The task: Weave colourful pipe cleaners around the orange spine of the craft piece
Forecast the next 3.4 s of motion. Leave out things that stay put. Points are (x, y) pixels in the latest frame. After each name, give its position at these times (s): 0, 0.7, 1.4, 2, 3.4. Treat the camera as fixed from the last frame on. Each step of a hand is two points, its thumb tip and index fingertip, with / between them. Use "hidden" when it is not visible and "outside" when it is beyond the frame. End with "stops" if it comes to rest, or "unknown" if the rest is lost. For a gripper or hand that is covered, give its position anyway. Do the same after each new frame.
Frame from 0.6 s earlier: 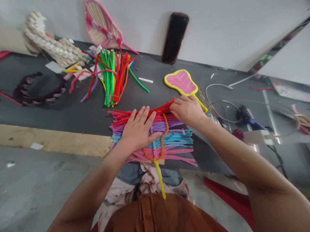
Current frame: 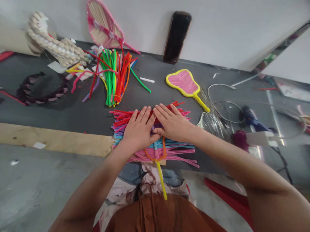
red pipe cleaner: hidden hidden hidden (119, 80) outside
left hand: (160, 132)/(155, 113) (152, 134)/(144, 113) (157, 142)/(153, 115) (158, 142)/(153, 115) (142, 121)/(147, 122)
right hand: (154, 127)/(154, 108) (155, 128)/(157, 108) (154, 129)/(156, 109) (120, 68)/(120, 72) (168, 44)/(164, 39)

